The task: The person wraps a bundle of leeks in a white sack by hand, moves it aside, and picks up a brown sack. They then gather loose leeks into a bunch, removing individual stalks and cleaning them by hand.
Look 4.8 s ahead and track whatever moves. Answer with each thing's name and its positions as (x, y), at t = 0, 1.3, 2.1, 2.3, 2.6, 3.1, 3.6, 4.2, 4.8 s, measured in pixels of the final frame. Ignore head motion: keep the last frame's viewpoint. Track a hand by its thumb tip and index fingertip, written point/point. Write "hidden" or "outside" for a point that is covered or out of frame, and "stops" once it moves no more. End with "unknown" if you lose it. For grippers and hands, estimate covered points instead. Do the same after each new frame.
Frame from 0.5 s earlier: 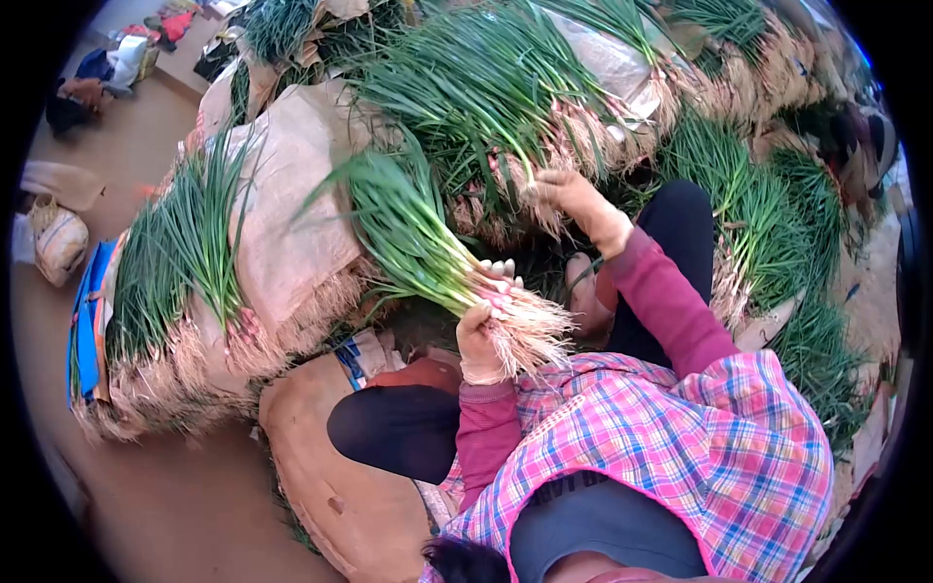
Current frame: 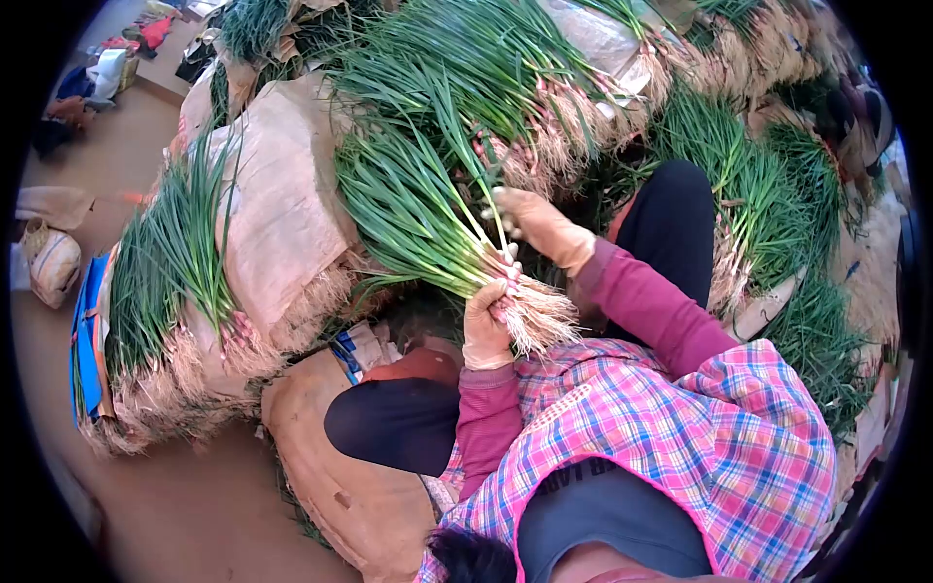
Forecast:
bunch of green leeks: (442, 245) (401, 253) (392, 246) (386, 256) (398, 257) (405, 263) (403, 269) (412, 264) (406, 270)
single leek stalk: hidden hidden hidden hidden (449, 144) (427, 200) (433, 202) (447, 203) (439, 203)
left hand: (499, 283)/(494, 245) (443, 300)/(439, 243) (446, 285)/(444, 238) (431, 297)/(426, 249) (448, 295)/(438, 245) (446, 301)/(457, 250) (442, 307)/(450, 258) (451, 299)/(458, 254) (435, 302)/(442, 260)
right hand: (499, 186)/(492, 197) (739, 219)/(745, 202) (537, 161)/(536, 140) (538, 157)/(539, 145) (509, 188)/(515, 180) (479, 232)/(463, 212) (499, 199)/(489, 205) (494, 207)/(486, 206) (467, 252)/(461, 255)

